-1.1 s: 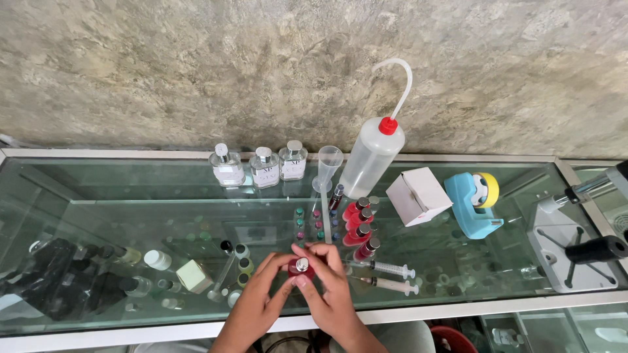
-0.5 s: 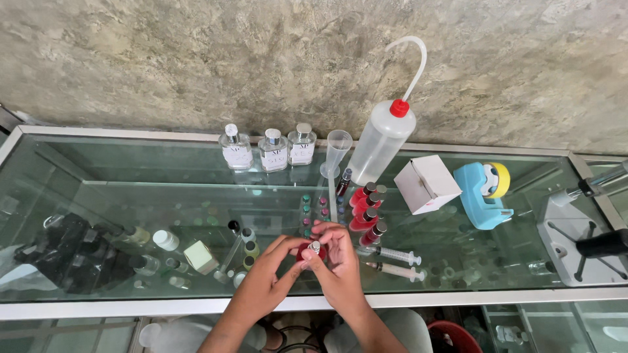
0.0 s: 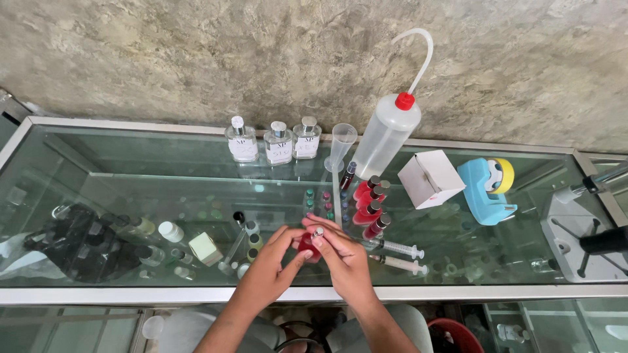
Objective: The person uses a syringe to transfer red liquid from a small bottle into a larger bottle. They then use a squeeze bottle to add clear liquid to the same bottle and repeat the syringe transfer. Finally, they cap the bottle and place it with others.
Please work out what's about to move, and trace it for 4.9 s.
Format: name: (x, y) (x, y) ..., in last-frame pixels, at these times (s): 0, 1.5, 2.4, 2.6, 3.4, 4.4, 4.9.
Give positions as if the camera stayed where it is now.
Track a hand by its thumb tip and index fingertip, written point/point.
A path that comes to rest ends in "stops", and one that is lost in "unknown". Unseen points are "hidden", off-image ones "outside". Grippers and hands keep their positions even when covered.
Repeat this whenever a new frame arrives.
dark metallic bottle cap: (238, 217) (238, 217) (268, 215) (276, 210) (304, 219) stops
left hand: (310, 251)/(315, 236) (303, 242)/(300, 227) (272, 219)/(284, 202) (290, 218)/(293, 205) (303, 223)/(315, 205) (305, 215)/(315, 200) (309, 213)/(314, 202)
right hand: (317, 237)/(304, 231) (304, 248)/(296, 226) (306, 245)/(304, 225) (305, 247)/(303, 225) (309, 246)/(302, 230) (313, 244)/(303, 227) (312, 242)/(302, 230)

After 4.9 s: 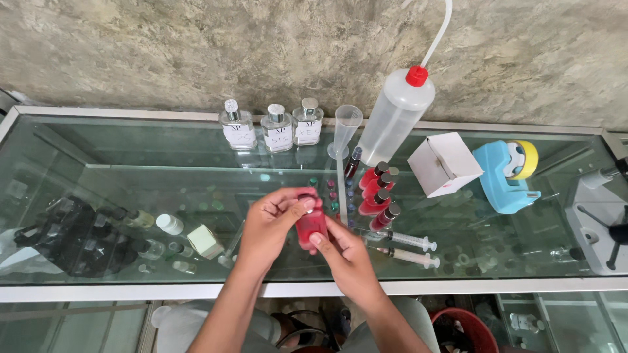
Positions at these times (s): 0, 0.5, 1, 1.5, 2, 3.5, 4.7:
red perfume bottle: (311, 227) (313, 222) (282, 204) (293, 210) (299, 213) (378, 235) (379, 227)
dark metallic bottle cap: (306, 204) (309, 204) (279, 193) (291, 199) (299, 205) (386, 231) (385, 222)
clear syringe with needle: (410, 240) (410, 240) (404, 238) (449, 244) (467, 241) (465, 235) (465, 235)
cream-tinted syringe with needle: (411, 257) (411, 257) (404, 254) (446, 256) (473, 253) (456, 240) (456, 240)
left hand: (309, 202)/(314, 191) (313, 219)/(324, 210) (284, 206)/(290, 194) (297, 215)/(300, 205) (304, 220)/(307, 205) (386, 247)/(374, 232) (307, 234)/(298, 235)
right hand: (314, 234)/(303, 221) (312, 237)/(309, 215) (392, 259)/(391, 245) (439, 264)/(433, 251) (463, 251)/(461, 233) (401, 236)/(402, 213) (442, 181)/(485, 145)

